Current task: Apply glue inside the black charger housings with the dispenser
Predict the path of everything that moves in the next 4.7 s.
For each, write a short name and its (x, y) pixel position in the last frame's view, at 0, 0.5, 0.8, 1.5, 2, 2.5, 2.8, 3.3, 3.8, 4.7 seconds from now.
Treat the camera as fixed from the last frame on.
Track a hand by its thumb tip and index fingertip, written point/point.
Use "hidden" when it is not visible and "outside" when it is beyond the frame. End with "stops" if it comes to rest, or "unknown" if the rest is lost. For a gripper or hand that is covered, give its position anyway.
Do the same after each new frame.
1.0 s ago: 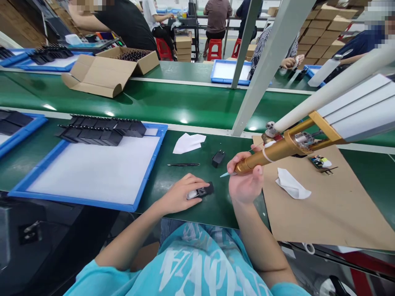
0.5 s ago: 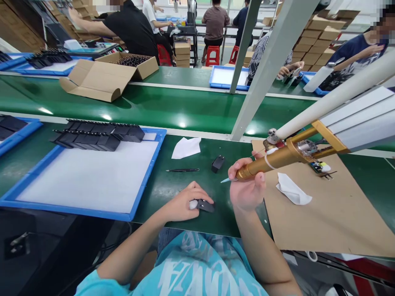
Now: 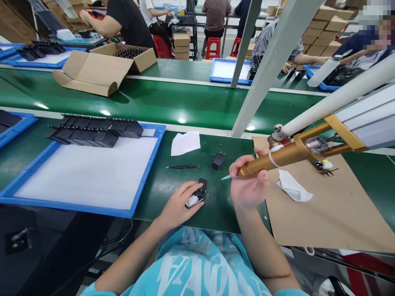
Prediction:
gold and silver glue dispenser: (304, 146) (304, 151) (297, 165) (300, 158) (294, 157) (294, 158) (299, 153) (306, 153) (302, 153) (301, 152)
open black charger housing: (196, 197) (191, 198) (196, 192) (197, 194) (204, 190) (205, 190) (197, 189) (199, 187) (200, 191) (204, 193)
left hand: (200, 200)/(204, 186) (195, 203)/(194, 190) (201, 199)/(198, 186) (203, 198)/(198, 188) (209, 194)/(206, 183) (211, 193)/(207, 183) (202, 196)/(200, 182) (207, 184)/(209, 180) (206, 194)/(206, 189) (207, 196)/(213, 188)
right hand: (264, 169)/(256, 153) (262, 175)/(251, 154) (258, 191)/(233, 161) (262, 186)/(238, 160) (252, 185)/(230, 156) (255, 187)/(231, 159) (266, 184)/(245, 155) (279, 178)/(260, 158) (273, 176)/(258, 165) (275, 173)/(260, 162)

